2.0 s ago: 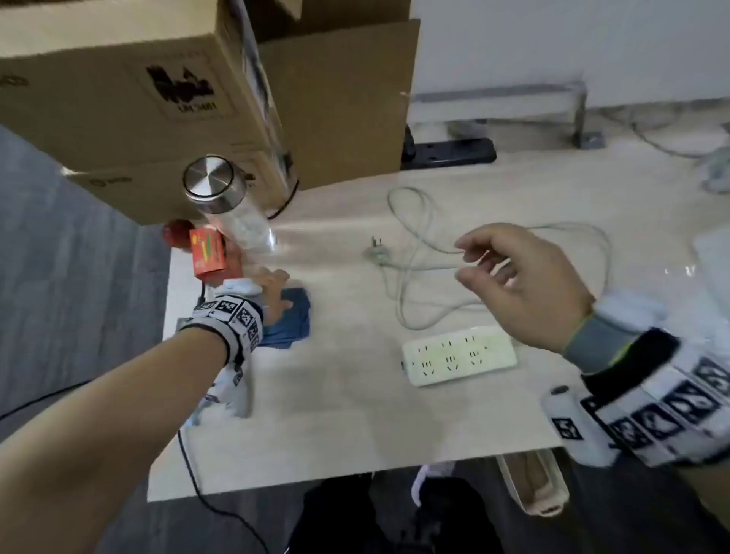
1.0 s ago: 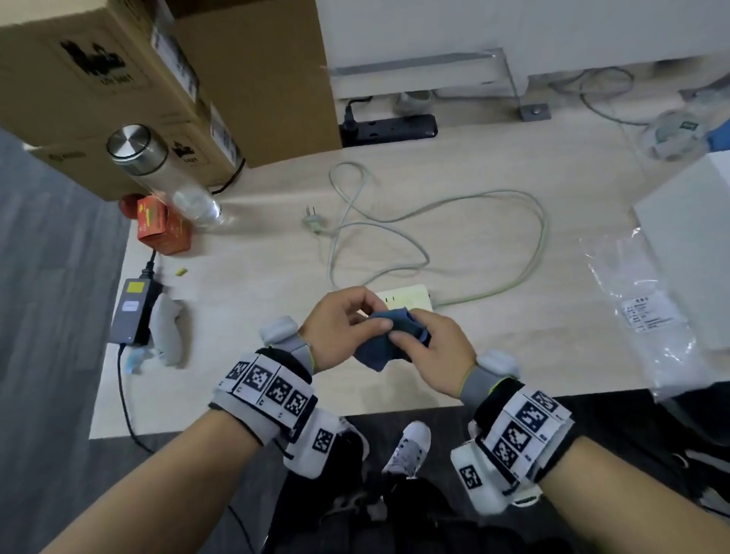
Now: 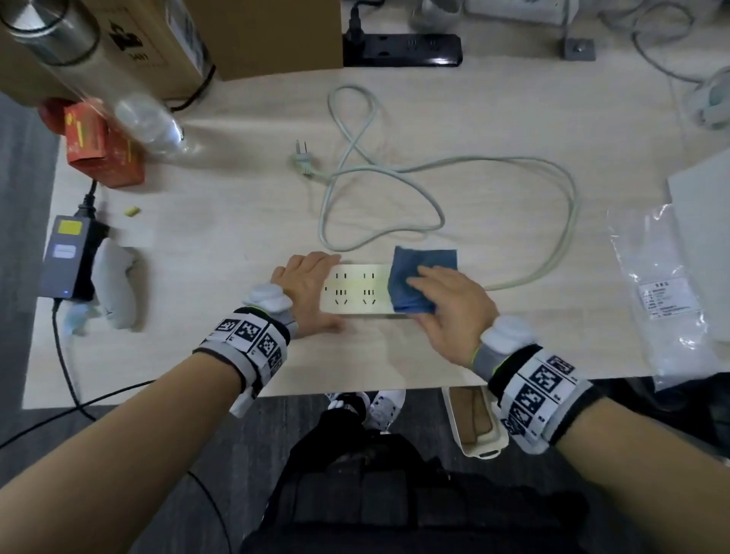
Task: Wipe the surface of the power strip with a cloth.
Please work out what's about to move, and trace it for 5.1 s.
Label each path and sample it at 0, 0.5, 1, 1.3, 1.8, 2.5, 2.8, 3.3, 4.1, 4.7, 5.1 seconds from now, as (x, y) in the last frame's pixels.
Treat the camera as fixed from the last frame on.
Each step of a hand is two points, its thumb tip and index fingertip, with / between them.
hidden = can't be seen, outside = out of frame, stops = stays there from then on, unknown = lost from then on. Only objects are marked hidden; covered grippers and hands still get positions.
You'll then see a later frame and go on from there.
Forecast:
blue cloth: (421, 278) (377, 290) (416, 287) (350, 293) (350, 288) (349, 289) (425, 283) (368, 294) (388, 287) (355, 289) (429, 291)
left hand: (346, 326)/(338, 258) (347, 322)/(342, 269) (342, 320)/(339, 269) (347, 316)/(341, 274) (346, 318)/(340, 277) (343, 315)/(342, 277) (343, 319)/(342, 273) (348, 320)/(342, 275) (346, 320)/(342, 271) (350, 318)/(341, 277) (349, 325)/(342, 264)
right hand: (416, 312)/(414, 287) (388, 331)/(373, 296) (416, 328)/(406, 292) (352, 340)/(343, 301) (340, 345)/(336, 301) (331, 350)/(326, 301) (421, 330)/(416, 283) (368, 343)/(359, 291) (389, 340)/(379, 286) (358, 339)/(344, 295) (439, 312)/(423, 285)

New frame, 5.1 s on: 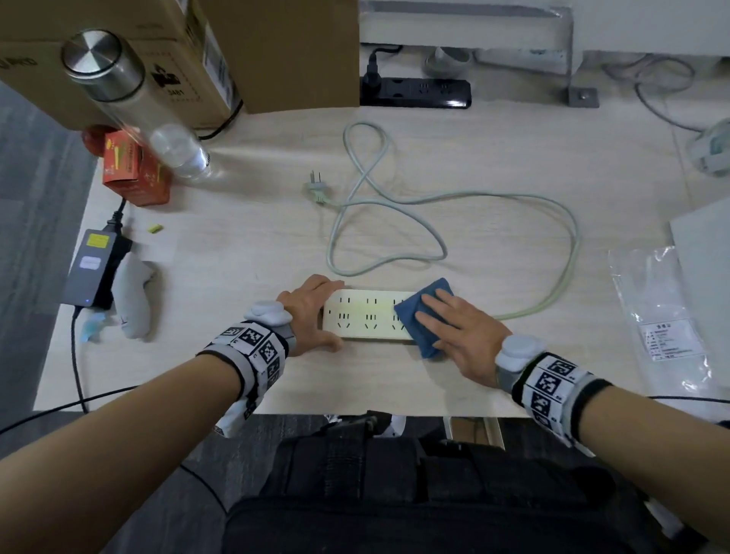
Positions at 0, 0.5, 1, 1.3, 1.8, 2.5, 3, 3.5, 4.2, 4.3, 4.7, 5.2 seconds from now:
blue cloth: (427, 316) (348, 309) (399, 310) (359, 313) (350, 309) (352, 309) (391, 309) (427, 313) (431, 300) (429, 294) (432, 290) (345, 294)
white power strip with cord: (382, 315) (382, 314) (378, 313) (381, 314) (382, 315) (383, 314) (379, 314) (380, 315) (383, 315) (380, 303) (380, 299) (375, 298)
left hand: (347, 346)/(344, 286) (343, 334)/(333, 305) (340, 334)/(334, 281) (340, 334)/(337, 285) (342, 335)/(337, 290) (339, 334)/(334, 282) (338, 334)/(333, 283) (338, 335)/(332, 281) (334, 319)/(337, 301) (332, 298)/(336, 293) (333, 303)/(337, 287) (336, 303)/(338, 284)
right hand: (436, 338)/(422, 310) (347, 339)/(328, 323) (413, 344)/(383, 322) (370, 341)/(345, 322) (359, 341)/(331, 316) (357, 347)/(332, 320) (396, 339)/(373, 316) (434, 344)/(416, 317) (447, 303)/(436, 296) (445, 298)/(435, 290) (446, 298)/(437, 292) (343, 293)/(351, 289)

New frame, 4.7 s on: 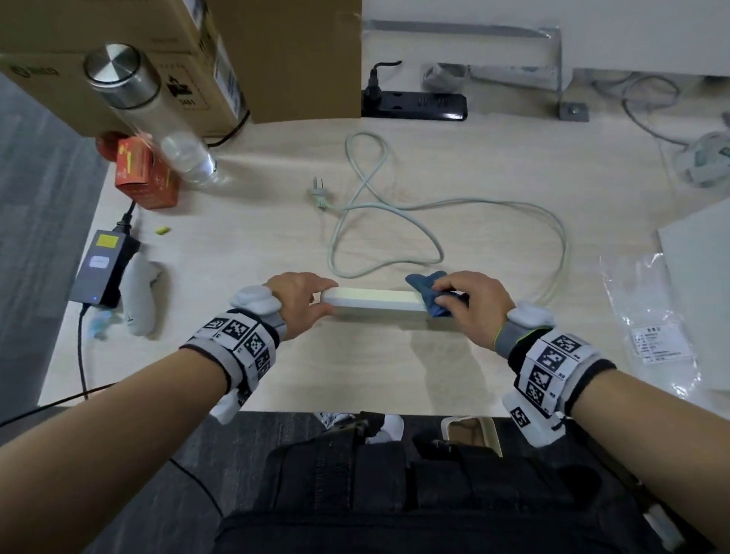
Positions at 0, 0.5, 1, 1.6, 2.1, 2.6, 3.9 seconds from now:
blue cloth: (430, 291) (346, 294) (409, 299) (395, 294) (340, 297) (410, 304) (442, 332)
white power strip with cord: (380, 299) (376, 299) (376, 300) (375, 297) (375, 299) (375, 302) (384, 331)
left hand: (335, 303)/(339, 288) (337, 303)/(339, 285) (335, 302)/(336, 285) (338, 303)/(336, 287) (337, 302)/(341, 288) (335, 305)/(336, 293) (339, 327)/(328, 326)
right hand: (444, 299)/(435, 294) (345, 293)/(352, 289) (411, 297)/(403, 294) (382, 290)/(402, 296) (338, 295)/(353, 301) (413, 305)/(413, 292) (448, 335)/(444, 327)

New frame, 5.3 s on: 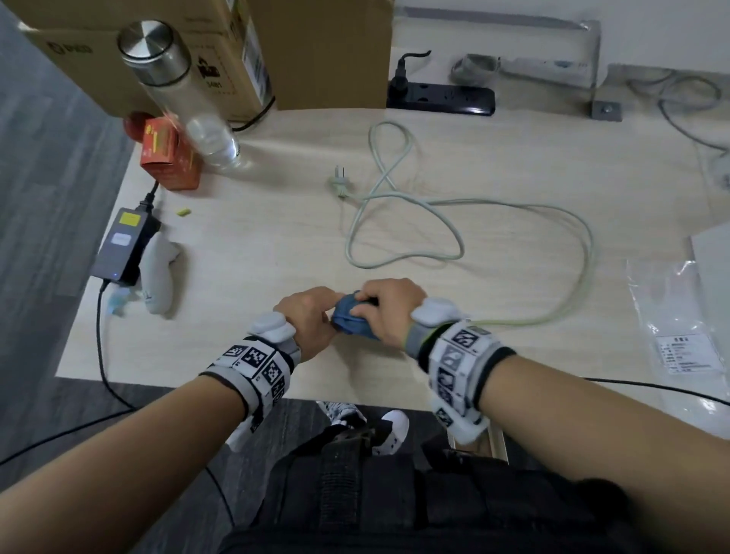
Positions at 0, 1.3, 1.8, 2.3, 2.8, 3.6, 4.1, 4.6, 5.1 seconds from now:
blue cloth: (352, 315) (410, 315) (440, 319) (345, 315) (439, 299) (471, 290) (441, 294) (437, 327) (393, 324)
white power strip with cord: hidden (390, 315) (393, 316) (410, 313) (397, 315) (386, 323) (391, 325) (398, 321) (395, 319)
left hand: (346, 321)/(348, 309) (351, 324)/(351, 303) (351, 324)/(351, 303) (332, 319)/(338, 311) (351, 303)/(348, 293) (342, 293)/(338, 340) (358, 313)/(338, 280) (356, 347)/(354, 288) (356, 346)/(356, 299)
right hand: (355, 308)/(357, 305) (420, 329)/(414, 308) (478, 339)/(441, 317) (364, 326)/(344, 315) (464, 306)/(443, 290) (491, 288)/(478, 272) (468, 296)/(450, 281) (429, 369)/(422, 330) (392, 368)/(380, 327)

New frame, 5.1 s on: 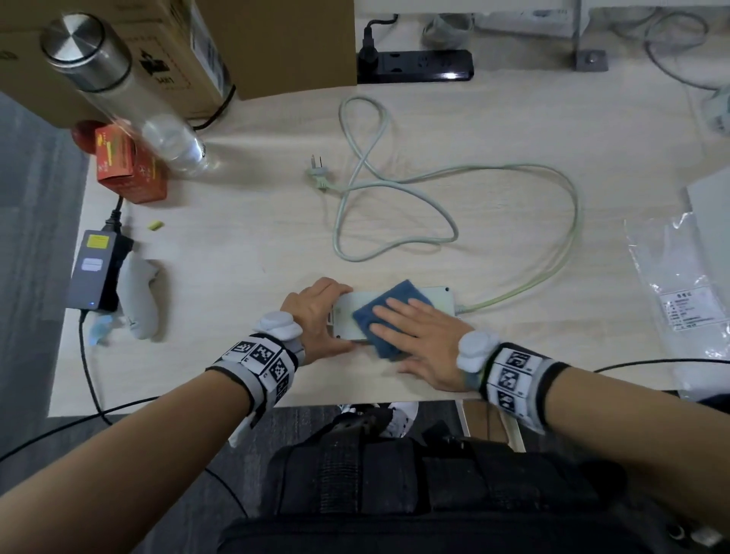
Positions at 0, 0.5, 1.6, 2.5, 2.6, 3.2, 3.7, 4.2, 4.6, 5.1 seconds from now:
blue cloth: (391, 318) (360, 312) (403, 308) (436, 310) (428, 308) (426, 314) (366, 321) (376, 312) (442, 311) (369, 313)
right hand: (396, 363)/(379, 322) (347, 365)/(334, 329) (424, 309)/(399, 302) (448, 368)/(422, 318) (431, 375)/(412, 319) (443, 366)/(420, 315) (384, 376)/(362, 318) (382, 376)/(365, 311) (459, 366)/(435, 307) (360, 381)/(350, 312)

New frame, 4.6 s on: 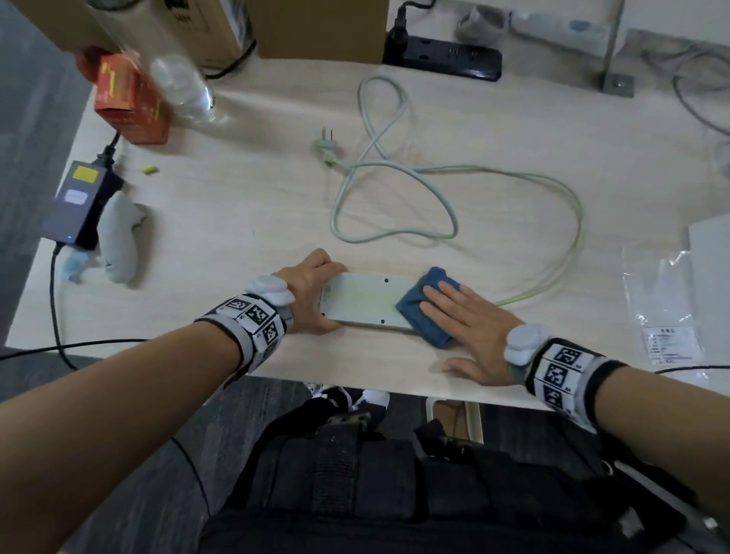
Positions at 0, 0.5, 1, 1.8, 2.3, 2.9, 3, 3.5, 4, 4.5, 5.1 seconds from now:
blue cloth: (431, 306) (357, 295) (374, 302) (394, 301) (423, 305) (419, 309) (436, 314) (363, 297) (355, 301) (418, 303) (419, 301)
right hand: (438, 363)/(424, 301) (336, 362)/(338, 291) (363, 370)/(359, 304) (395, 359)/(381, 301) (437, 349)/(418, 300) (423, 358)/(410, 307) (439, 363)/(427, 310) (363, 349)/(354, 292) (341, 364)/(336, 300) (424, 355)/(408, 300) (435, 345)/(409, 305)

